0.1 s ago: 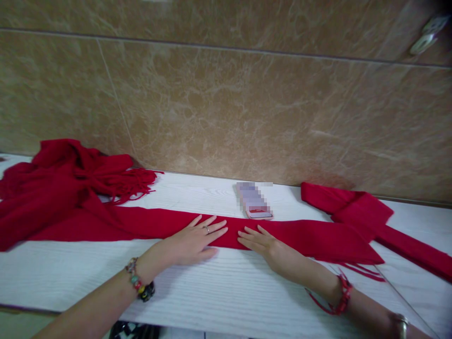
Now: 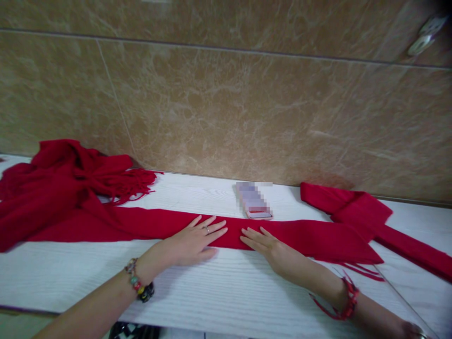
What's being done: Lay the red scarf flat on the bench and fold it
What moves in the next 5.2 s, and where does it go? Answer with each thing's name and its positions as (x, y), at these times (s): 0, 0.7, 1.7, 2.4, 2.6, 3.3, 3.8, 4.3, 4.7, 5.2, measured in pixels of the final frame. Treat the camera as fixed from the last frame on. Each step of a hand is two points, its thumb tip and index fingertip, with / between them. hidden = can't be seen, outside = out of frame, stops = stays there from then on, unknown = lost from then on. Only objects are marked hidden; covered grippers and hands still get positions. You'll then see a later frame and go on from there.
long red fringed scarf: (232, 233) (234, 234) (233, 232) (213, 230) (210, 229) (246, 201) (298, 227) (310, 230) (284, 229) (283, 232)
left hand: (215, 252)/(228, 230) (218, 251)/(227, 230) (217, 237)/(226, 230) (216, 219)/(217, 219) (219, 220)/(220, 219) (267, 187)/(267, 181) (360, 195)/(358, 193) (306, 249)/(311, 229) (260, 234)/(272, 228) (256, 231)/(279, 229)
right hand: (268, 250)/(240, 241) (273, 262)/(268, 235) (250, 254)/(243, 241) (225, 247)/(224, 247) (222, 240)/(222, 243) (283, 209)/(274, 213) (391, 225)/(364, 212) (375, 241)/(348, 227) (372, 240)/(344, 225) (378, 246)/(347, 226)

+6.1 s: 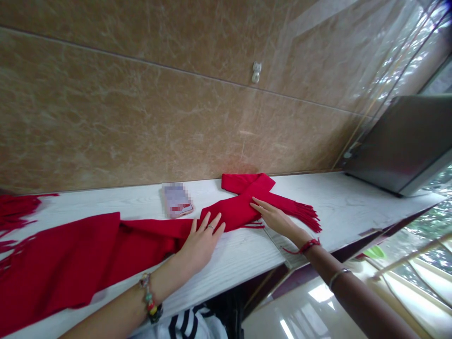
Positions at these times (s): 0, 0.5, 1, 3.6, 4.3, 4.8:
long red fringed scarf: (185, 231) (181, 230) (177, 224) (122, 257) (90, 270) (120, 256)
left hand: (212, 238)/(225, 225) (216, 222)/(229, 214) (218, 218)/(234, 215) outside outside (23, 266)/(49, 237)
right hand: (266, 214)/(249, 204) (250, 201)/(248, 194) (256, 204)/(251, 194) (149, 255)/(134, 246) (119, 278)/(102, 270) (166, 231)/(161, 224)

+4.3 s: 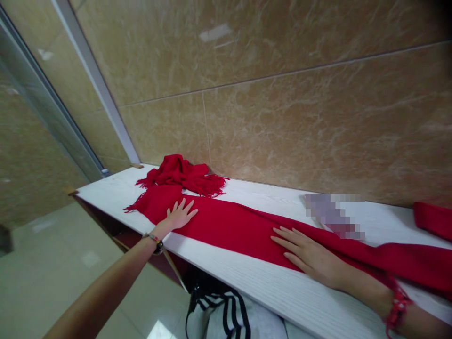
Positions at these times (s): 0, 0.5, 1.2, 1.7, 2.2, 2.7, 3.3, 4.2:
long red fringed scarf: (254, 234) (275, 236) (281, 242) (278, 223) (280, 225) (276, 226) (301, 236) (303, 236)
left hand: (197, 210)/(193, 201) (226, 210)/(234, 199) (219, 230)/(223, 221) (217, 201)/(226, 197) (238, 209)/(244, 211) (231, 215)/(240, 216) (261, 230)/(290, 238) (276, 236)/(291, 230)
right hand: (283, 256)/(268, 240) (325, 238)/(315, 228) (412, 291)/(365, 260) (406, 276)/(379, 264) (334, 255)/(321, 241) (335, 256)/(314, 245) (349, 266)/(319, 252) (344, 270)/(317, 248)

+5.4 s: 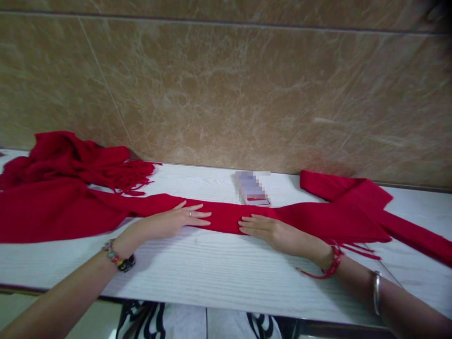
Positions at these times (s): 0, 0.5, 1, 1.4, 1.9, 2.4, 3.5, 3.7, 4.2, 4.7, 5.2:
long red fringed scarf: (224, 218) (227, 218) (218, 217) (224, 218) (226, 217) (224, 218) (210, 219) (212, 219) (209, 218) (205, 219) (200, 220)
left hand: (184, 224)/(209, 226) (208, 223)/(222, 211) (207, 227)/(216, 209) (206, 230)/(214, 214) (202, 223)/(212, 210) (205, 223)/(213, 209) (187, 222)/(213, 223) (190, 223)/(212, 224) (189, 239)/(207, 229) (196, 227)/(207, 212) (193, 221)/(202, 208)
right hand: (258, 235)/(238, 232) (251, 242)/(233, 225) (228, 235)/(224, 211) (277, 236)/(278, 215) (268, 226)/(263, 208) (299, 212)/(291, 196) (218, 237)/(210, 216) unknown

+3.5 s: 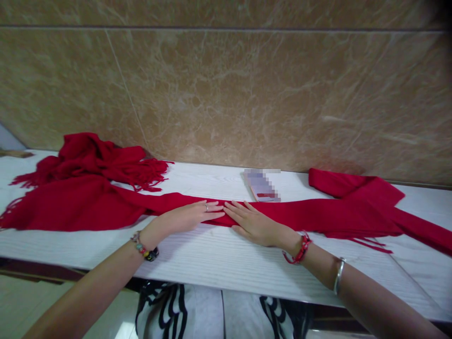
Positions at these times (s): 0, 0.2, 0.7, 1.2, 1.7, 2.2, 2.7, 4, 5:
long red fringed scarf: (222, 213) (224, 213) (222, 212) (219, 213) (213, 213) (203, 213) (201, 213) (203, 214) (206, 212)
left hand: (201, 215)/(225, 216) (204, 216)/(225, 217) (204, 230)/(221, 222) (210, 219)/(219, 206) (207, 214)/(215, 203) (123, 216)/(124, 200) (119, 208)/(137, 198) (105, 224)/(129, 213) (156, 218)/(173, 211)

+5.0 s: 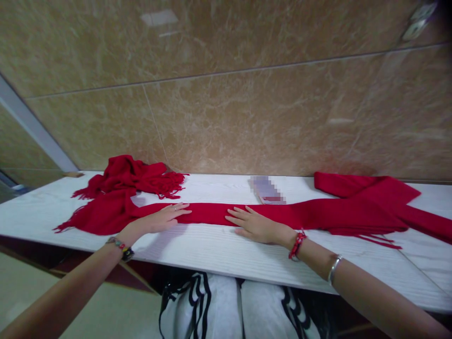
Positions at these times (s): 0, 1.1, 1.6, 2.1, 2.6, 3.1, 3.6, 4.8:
long red fringed scarf: (219, 214) (243, 214) (232, 216) (235, 213) (259, 187) (310, 207) (314, 209) (303, 205)
left hand: (179, 219)/(191, 214) (227, 219)/(232, 207) (232, 209)/(234, 207) (243, 207)/(241, 208) (274, 175)/(275, 171) (375, 168)/(381, 163) (299, 223)/(313, 201) (296, 218)/(328, 211)
right hand: (235, 233)/(225, 218) (325, 223)/(317, 213) (243, 227)/(242, 228) (243, 222)/(246, 226) (279, 193)/(277, 195) (406, 189)/(395, 193) (399, 212)/(383, 213) (347, 202)/(333, 189)

